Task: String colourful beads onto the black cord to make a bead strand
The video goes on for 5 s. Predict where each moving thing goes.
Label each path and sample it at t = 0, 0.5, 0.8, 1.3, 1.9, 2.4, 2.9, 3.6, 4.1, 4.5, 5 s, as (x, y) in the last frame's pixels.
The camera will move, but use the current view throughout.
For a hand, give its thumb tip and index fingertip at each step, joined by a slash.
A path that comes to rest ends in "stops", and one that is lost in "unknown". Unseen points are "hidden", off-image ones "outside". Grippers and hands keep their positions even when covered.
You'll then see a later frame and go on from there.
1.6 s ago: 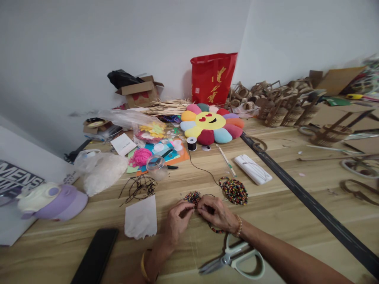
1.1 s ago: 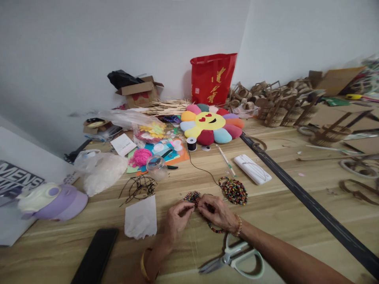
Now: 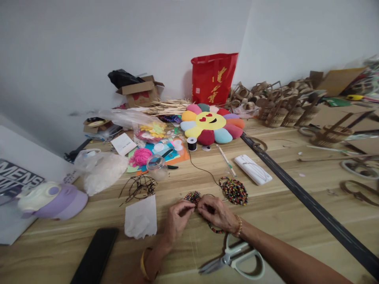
left hand: (194, 208)/(196, 209) (194, 210)/(198, 210) (194, 208)/(198, 209) (194, 209)/(194, 209) (195, 210)/(195, 210) (195, 210)/(194, 208) (194, 211)/(194, 211) (191, 206)/(191, 208) (193, 210)/(195, 212) (193, 210)/(195, 213) (187, 202)/(189, 204)

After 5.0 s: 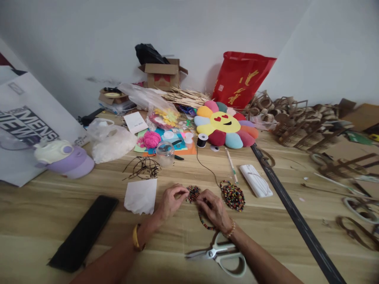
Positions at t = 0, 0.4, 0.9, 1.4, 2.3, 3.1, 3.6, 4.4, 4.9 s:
left hand: (188, 193)/(190, 196) (186, 200)/(189, 203) (186, 200)/(189, 203) (192, 201)/(193, 198) stops

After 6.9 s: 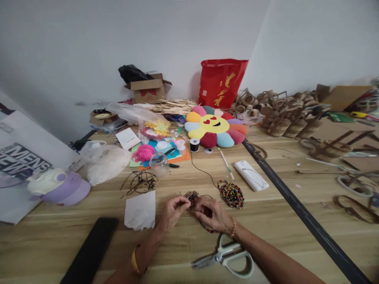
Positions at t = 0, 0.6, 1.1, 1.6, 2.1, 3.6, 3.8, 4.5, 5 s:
right hand: (195, 212)/(198, 215) (195, 211)/(194, 208) (194, 205)/(196, 206) (191, 202)/(192, 205) (191, 202)/(192, 205) (193, 200)/(194, 204) (193, 199)/(195, 203) (192, 203)/(193, 208) (192, 203)/(193, 207)

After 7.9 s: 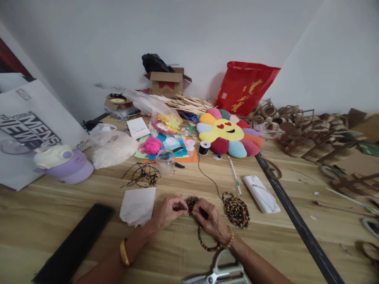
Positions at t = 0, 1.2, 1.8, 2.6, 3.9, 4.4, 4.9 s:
right hand: (194, 212)/(194, 216) (193, 212)/(194, 217) (190, 218)/(191, 219) (191, 220)/(192, 219) (195, 208)/(195, 213) (196, 204)/(197, 209) (193, 212)/(194, 216)

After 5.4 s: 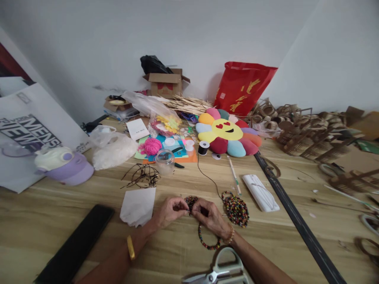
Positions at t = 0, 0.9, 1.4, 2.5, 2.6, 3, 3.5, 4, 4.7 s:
right hand: (193, 211)/(194, 215) (194, 212)/(194, 215) (193, 212)/(193, 216) (191, 216)/(190, 215) (191, 216)/(191, 216) (194, 220)/(194, 219) (192, 217)/(193, 216) (193, 216)/(192, 216) (194, 212)/(193, 215)

